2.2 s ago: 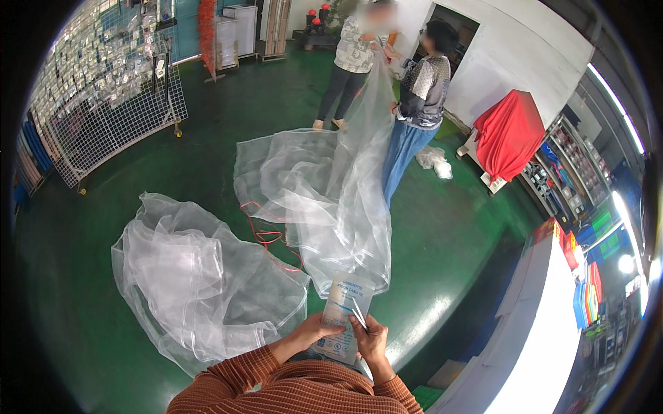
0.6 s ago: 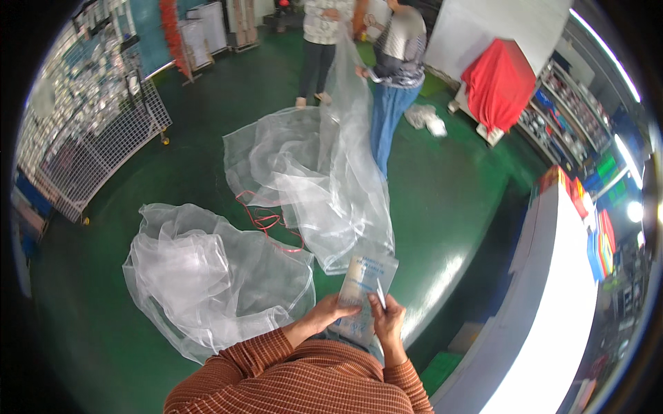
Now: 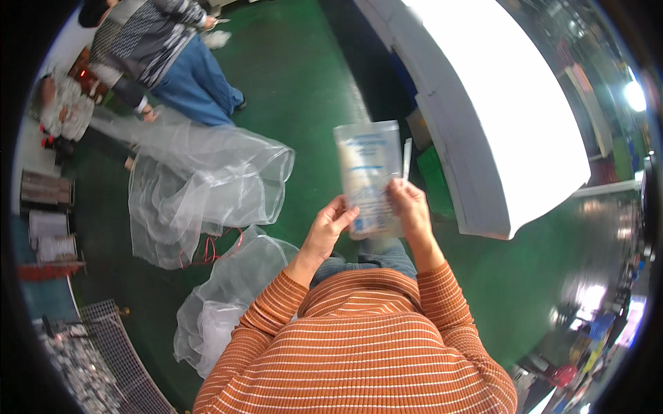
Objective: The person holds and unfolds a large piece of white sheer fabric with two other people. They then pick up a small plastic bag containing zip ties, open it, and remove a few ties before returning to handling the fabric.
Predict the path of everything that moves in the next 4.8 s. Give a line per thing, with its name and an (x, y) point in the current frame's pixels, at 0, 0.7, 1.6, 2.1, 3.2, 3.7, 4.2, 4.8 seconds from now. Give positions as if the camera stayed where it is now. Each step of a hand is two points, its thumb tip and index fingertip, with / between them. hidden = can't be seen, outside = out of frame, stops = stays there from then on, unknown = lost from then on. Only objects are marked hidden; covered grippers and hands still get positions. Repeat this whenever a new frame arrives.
clear plastic bag of cable ties: (370, 179) (492, 121) (490, 118) (496, 108) (474, 107) (474, 111) (476, 118) (477, 104)
first bunch of white zip ties: (407, 162) hidden (496, 84) (499, 91) stops
left hand: (355, 211)/(358, 201) (466, 151)/(465, 152) (473, 131)/(473, 134) (503, 100)/(499, 101) (489, 109)/(485, 103) (489, 113)/(485, 108) (488, 117)/(487, 111) (491, 101)/(488, 98)
right hand: (399, 180)/(391, 190) (500, 117)/(499, 122) (498, 101)/(498, 101) (515, 98)/(515, 99) (503, 108)/(498, 102) (498, 112)/(495, 108) (498, 115)/(496, 116) (496, 102)/(495, 104)

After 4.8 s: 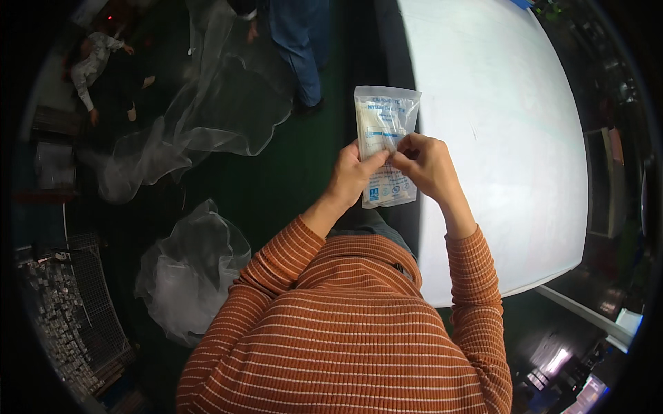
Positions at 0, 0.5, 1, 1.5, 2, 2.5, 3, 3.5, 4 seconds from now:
clear plastic bag of cable ties: (386, 145) (439, 131) (453, 138) (456, 139) (447, 144) (445, 149) (432, 156) stops
second bunch of white zip ties: hidden hidden hidden hidden (472, 137) (470, 134) (466, 125) stops
left hand: (386, 153)/(390, 144) (445, 130)/(447, 127) (463, 133)/(465, 133) (467, 136)/(467, 133) (456, 136)/(455, 135) (454, 147)/(450, 144) (441, 154)/(437, 152) (437, 151)/(435, 149) (434, 151)/(432, 148)
right hand: (397, 156)/(402, 156) (455, 135)/(452, 139) (470, 140)/(466, 144) (474, 145)/(472, 147) (477, 138)/(473, 139) (481, 123)/(477, 127) (469, 122)/(468, 124) (468, 128)/(472, 126) (466, 127)/(473, 125)

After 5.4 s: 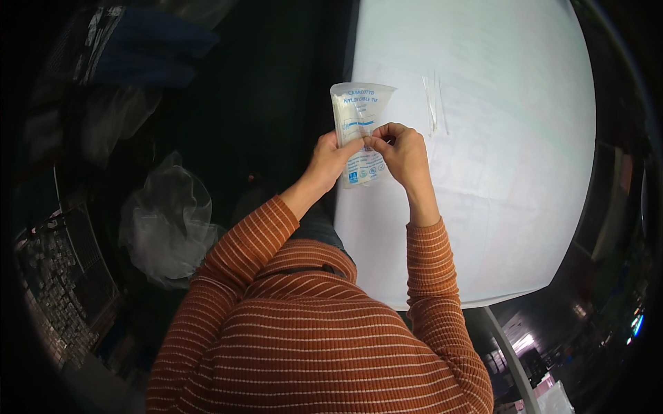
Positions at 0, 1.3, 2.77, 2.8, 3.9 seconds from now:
clear plastic bag of cable ties: (362, 134) (403, 197) (403, 197) (403, 197) hidden
first bunch of white zip ties: (439, 103) (408, 86) hidden hidden hidden
second bunch of white zip ties: (431, 105) (407, 87) hidden hidden hidden
left hand: (363, 139)/(367, 133) (378, 199)/(377, 186) (183, 196)/(190, 188) (178, 198)/(185, 190) (93, 203)/(96, 198)
right hand: (371, 139)/(376, 140) (420, 102)/(422, 100) (372, 134)/(383, 123) (365, 133)/(374, 122) (185, 154)/(190, 153)

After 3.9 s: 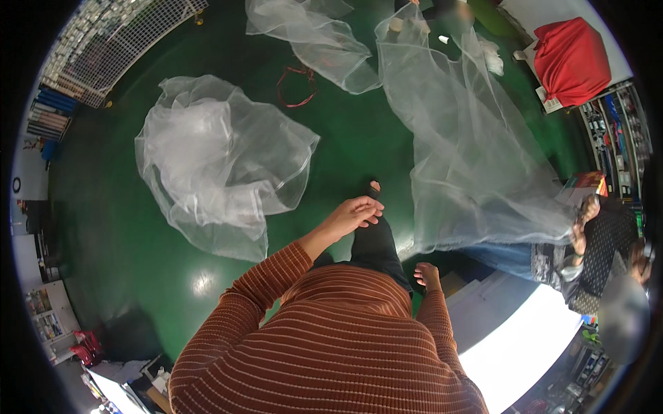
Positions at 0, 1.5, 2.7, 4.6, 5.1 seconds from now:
large white sheer fabric: (316, 39) (318, 43) outside outside outside
left hand: (373, 207)/(378, 208) (315, 63)/(313, 60) (315, 40)/(319, 45) outside outside
right hand: (417, 265)/(416, 265) (356, 85)/(360, 88) (346, 26)/(337, 22) outside outside

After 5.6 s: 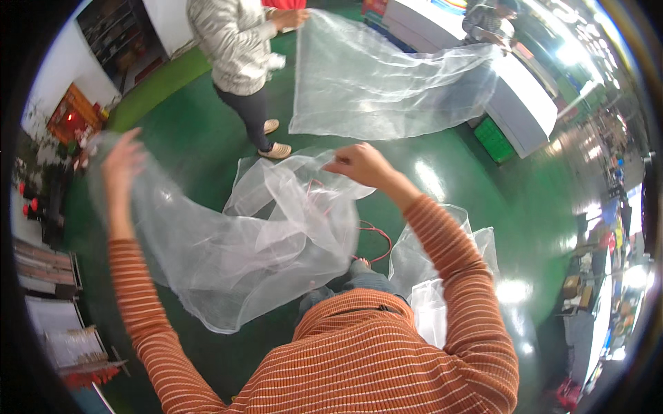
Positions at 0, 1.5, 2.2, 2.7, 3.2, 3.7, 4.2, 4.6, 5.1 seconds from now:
large white sheer fabric: (259, 238) (350, 250) (341, 262) (334, 261) (328, 263) (304, 259) (301, 255) (305, 251) (324, 236)
left hand: (128, 161)/(130, 151) (167, 290)/(163, 277) (346, 288)/(353, 293) (349, 307)/(357, 311) (333, 305)/(327, 289) (295, 319)/(291, 313) (279, 314)/(280, 308) (292, 313)/(293, 309) (304, 279)/(305, 278)
right hand: (331, 168)/(347, 167) (440, 194)/(435, 185) (405, 235)/(396, 233) (394, 221)/(385, 223) (420, 212)/(414, 203) (383, 286)/(375, 282) (353, 313)/(350, 307) (354, 316)/(353, 311) (397, 275)/(396, 269)

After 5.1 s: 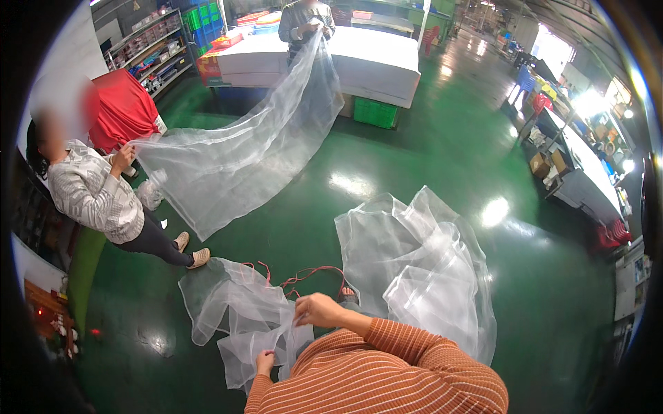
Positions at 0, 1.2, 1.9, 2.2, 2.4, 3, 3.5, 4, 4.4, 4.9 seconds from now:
large white sheer fabric: (247, 316) (261, 274) (260, 281) (258, 282) (259, 279) (260, 274) (270, 268) (268, 268) (273, 264) (273, 212)
left hand: (273, 353)/(274, 351) (298, 301)/(297, 300) (304, 312)/(304, 310) (308, 307)/(308, 305) (307, 309)/(308, 307) (303, 301)/(303, 299) (301, 293)/(302, 292) (302, 295)/(303, 294) (298, 277)/(298, 276) (342, 198)/(322, 174)
right hand: (300, 324)/(297, 319) (333, 236)/(329, 238) (335, 229)/(333, 231) (339, 225)/(337, 227) (339, 223)/(336, 224) (339, 218)/(337, 218) (346, 216)/(344, 216) (345, 216)/(342, 216) (348, 216)/(345, 217) (340, 180)/(338, 180)

